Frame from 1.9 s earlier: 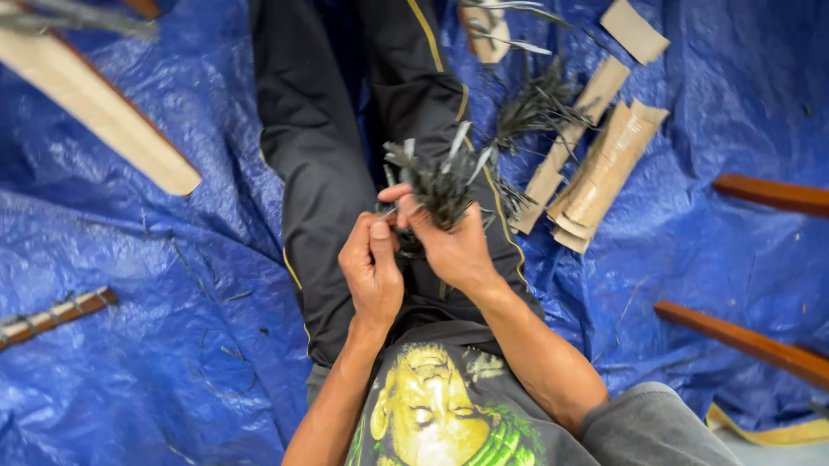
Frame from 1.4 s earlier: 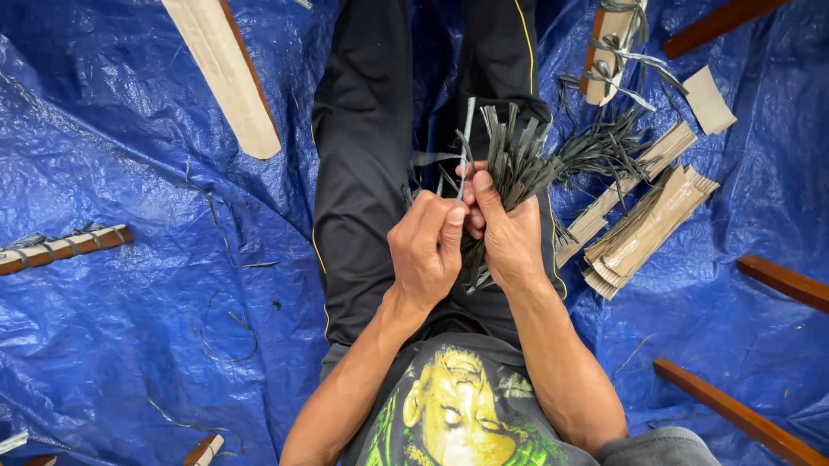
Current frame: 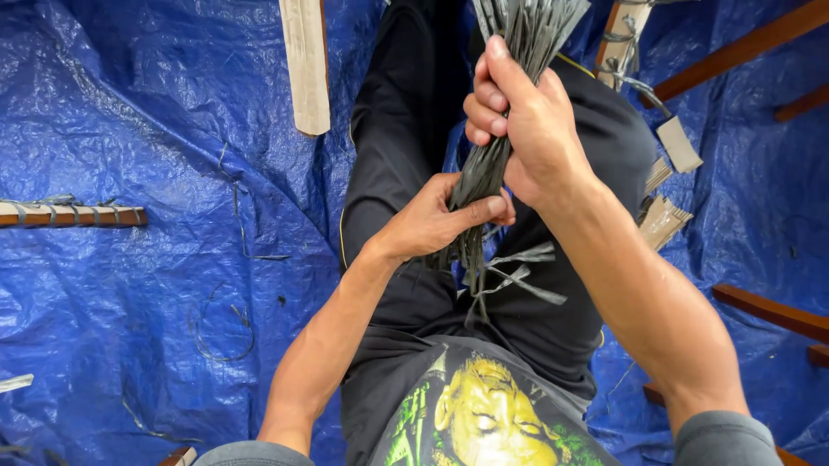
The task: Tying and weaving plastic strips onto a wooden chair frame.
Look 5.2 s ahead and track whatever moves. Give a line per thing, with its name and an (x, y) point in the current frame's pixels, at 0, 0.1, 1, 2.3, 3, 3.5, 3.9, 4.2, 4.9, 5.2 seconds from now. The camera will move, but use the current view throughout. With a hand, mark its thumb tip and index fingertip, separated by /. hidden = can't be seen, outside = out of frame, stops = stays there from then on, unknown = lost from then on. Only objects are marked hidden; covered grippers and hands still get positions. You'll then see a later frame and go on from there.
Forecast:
bundle of grey plastic strips: (499, 136) (495, 132) (390, 104) (496, 31) (542, 38) (543, 29) (550, 23) outside (511, 27) (497, 29)
grey plastic strip: hidden hidden (497, 78) (497, 136) (527, 73) (535, 15) (545, 57) (530, 56) (524, 10) (508, 6)
left hand: (505, 210)/(499, 219) (493, 199)/(499, 213) (422, 125)/(442, 142) (486, 35)/(481, 21) (521, 68)/(526, 22) (552, 43)/outside (542, 30)/outside (530, 2)/outside (525, 38)/(522, 8) (502, 55)/(512, 11)
right hand: (494, 45)/(489, 79) (492, 29)/(484, 64) (496, 85)/(490, 95) (515, 12)/(493, 60) (548, 12)/(518, 21) (563, 7)/(547, 24) (561, 6)/(546, 22) (586, 3)/(531, 11) (519, 45)/(499, 60) (510, 61)/(496, 68)

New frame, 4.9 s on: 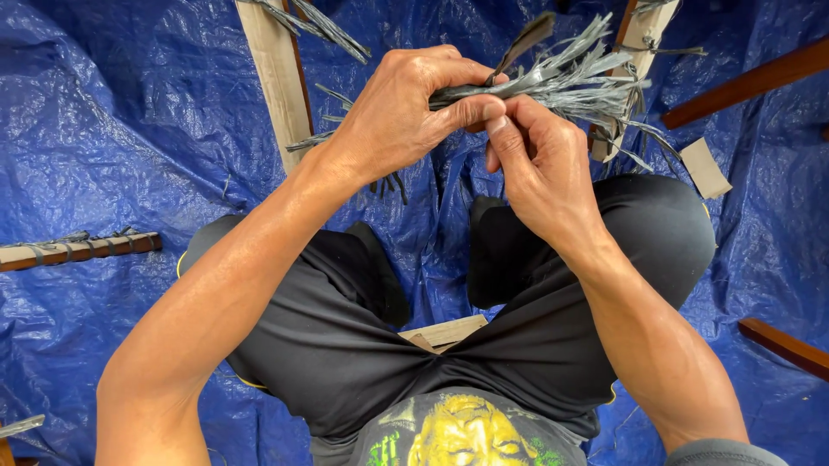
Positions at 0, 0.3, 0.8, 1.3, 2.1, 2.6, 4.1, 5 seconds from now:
bundle of grey plastic strips: (486, 95) (472, 96) (463, 103) (489, 90) (486, 96) (481, 94) (448, 93) (451, 110)
grey plastic strip: (499, 78) (482, 73) (495, 86) (491, 76) (493, 80) (475, 78) (441, 96) (462, 93)
left hand: (500, 107)/(497, 74) (477, 123)/(488, 76) (453, 114)/(483, 85) (482, 104)/(475, 67) (464, 113)/(466, 80) (461, 107)/(459, 66) (433, 87)/(434, 82) (442, 102)/(438, 88)
right hand: (494, 113)/(476, 124) (487, 127)/(475, 131) (482, 124)/(489, 128) (490, 15)/(511, 43) (462, 27)/(478, 41) (457, 72)/(456, 83) (459, 118)/(474, 115) (457, 83)/(478, 83)

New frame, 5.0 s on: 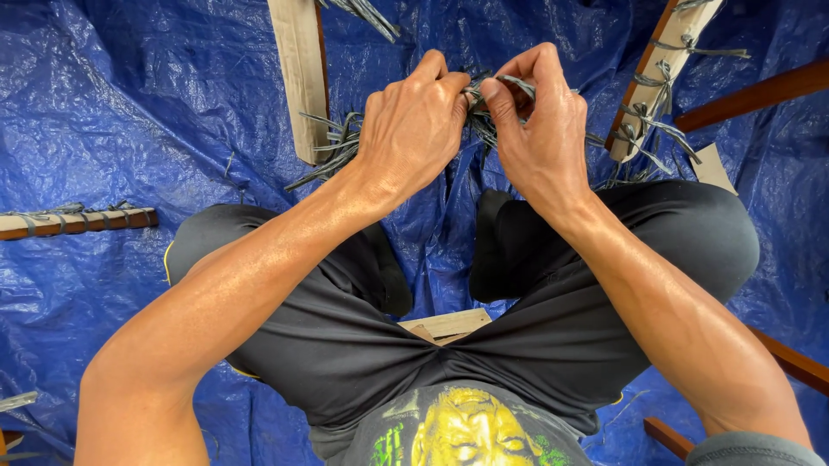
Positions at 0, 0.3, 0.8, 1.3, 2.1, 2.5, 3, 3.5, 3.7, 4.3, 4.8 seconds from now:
bundle of grey plastic strips: (473, 104) (479, 88) (474, 77) (478, 78) (480, 79) (482, 76) (484, 73) (487, 69) (490, 68) (491, 81) (452, 49)
grey plastic strip: (486, 87) (497, 74) (495, 75) (498, 78) (478, 72) (480, 72) (490, 56) (491, 55) (489, 59) (482, 75) (443, 50)
left hand: (464, 95)/(460, 81) (474, 82)/(450, 61) (469, 73)/(460, 63) (471, 69)/(461, 61) (470, 79)/(466, 68) (468, 81)/(462, 68) (460, 67)/(465, 68) (466, 74)/(482, 60) (475, 79)/(485, 61) (474, 91)/(475, 70) (426, 26)/(418, 28)
right hand: (484, 76)/(504, 78) (499, 71)/(524, 68) (477, 87)/(481, 80) (473, 90)/(488, 77) (487, 76)/(500, 71) (473, 93)/(482, 84) (499, 73)/(500, 77) (508, 62)/(520, 58) (504, 63)/(507, 59) (486, 83)/(484, 85) (478, 84)/(488, 86)

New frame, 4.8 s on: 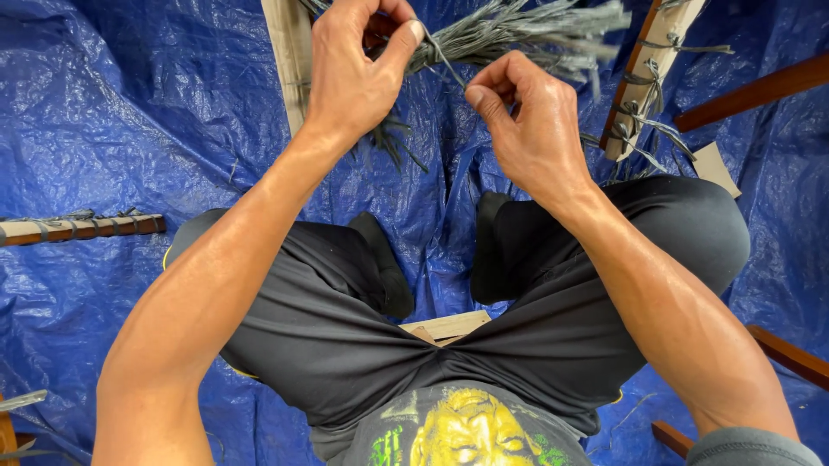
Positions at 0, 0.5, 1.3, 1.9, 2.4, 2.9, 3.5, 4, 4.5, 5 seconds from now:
bundle of grey plastic strips: (440, 49) (445, 51) (462, 88) (440, 118) (371, 211) stops
grey plastic strip: hidden hidden hidden hidden hidden (375, 82) (297, 10) (303, 33) (296, 69) (285, 58)
left hand: (419, 29)/(411, 31) (405, 15)/(401, 13) outside/(400, 29) outside/(322, 12) unknown
right hand: (471, 85)/(482, 86) (463, 103)/(468, 93) (458, 87)/(457, 89) (436, 132)/(449, 129) (408, 78)/(399, 49) (404, 92)/(406, 108) (354, 18)/(351, 20) (365, 65)/(335, 44) (311, 51)/(299, 37) (296, 48)/(307, 39)

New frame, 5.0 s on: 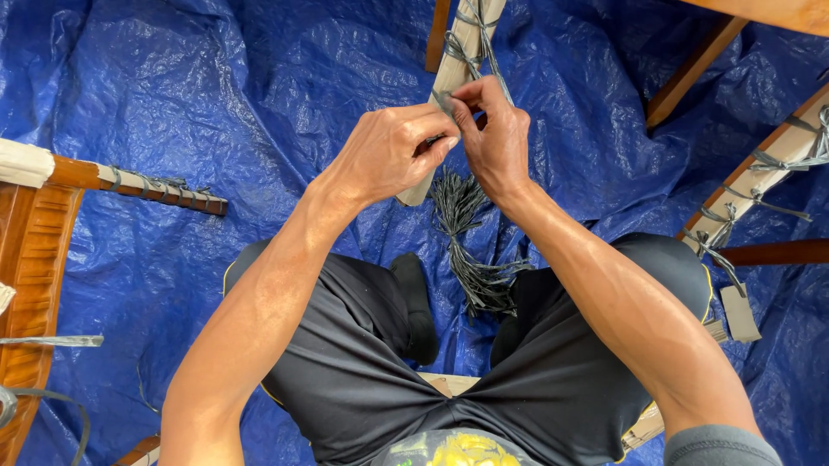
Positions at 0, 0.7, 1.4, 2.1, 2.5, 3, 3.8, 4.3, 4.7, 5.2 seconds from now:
grey plastic strip: (444, 104) (448, 93) (471, 106) (456, 86) (472, 95) (462, 88) (460, 86) (447, 89) (453, 85) (447, 81)
left hand: (449, 141)/(447, 137) (424, 78)/(445, 65) (460, 86)/(463, 101) (412, 42)/(419, 51) (451, 86)/(449, 78) (464, 98)/(458, 91) (468, 83)/(461, 81) (443, 93)/(441, 82) (448, 75)/(440, 80) (441, 67)/(442, 75)
right hand: (448, 100)/(458, 96) (458, 98)/(451, 88) (466, 103)/(473, 96) (487, 107)/(496, 114) (482, 98)/(491, 100) (459, 102)/(463, 90) (450, 94)/(453, 91) (452, 95)/(455, 84) (456, 88)/(467, 81) (465, 95)/(476, 94)

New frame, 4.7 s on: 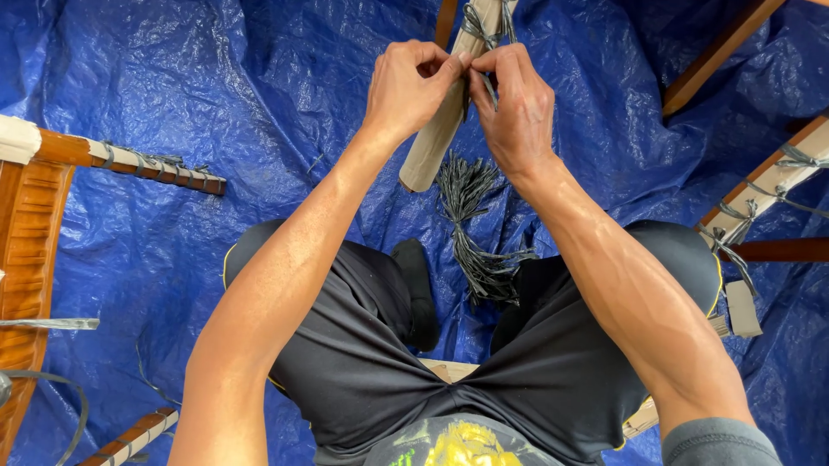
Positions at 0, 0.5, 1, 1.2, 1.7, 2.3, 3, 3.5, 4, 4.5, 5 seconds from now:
bundle of grey plastic strips: (462, 230) (462, 230) (462, 230) (466, 226) (464, 225) (432, 224) (437, 219) (498, 227) (487, 238) stops
grey plastic strip: hidden hidden hidden hidden hidden hidden hidden (391, 99) (416, 143) (468, 118) (471, 108)
left hand: (463, 58)/(454, 63) (456, 49)/(456, 57) (443, 24)/(428, 51) (442, 41)/(432, 51) (412, 106)/(415, 105) (382, 184)/(375, 170) (385, 165)/(381, 166) (332, 62)/(323, 61) (408, 131)/(401, 127) (417, 105)/(446, 69) (410, 80)/(411, 77)
right hand: (471, 72)/(484, 66) (481, 81)/(493, 80) (470, 175)/(489, 167) (450, 230)/(487, 208) (460, 238)/(465, 229) (433, 238)/(438, 231) (436, 229)/(442, 225) (494, 233)/(504, 225) (434, 159)/(422, 172) (468, 118)/(458, 118) (512, 138)/(504, 148)

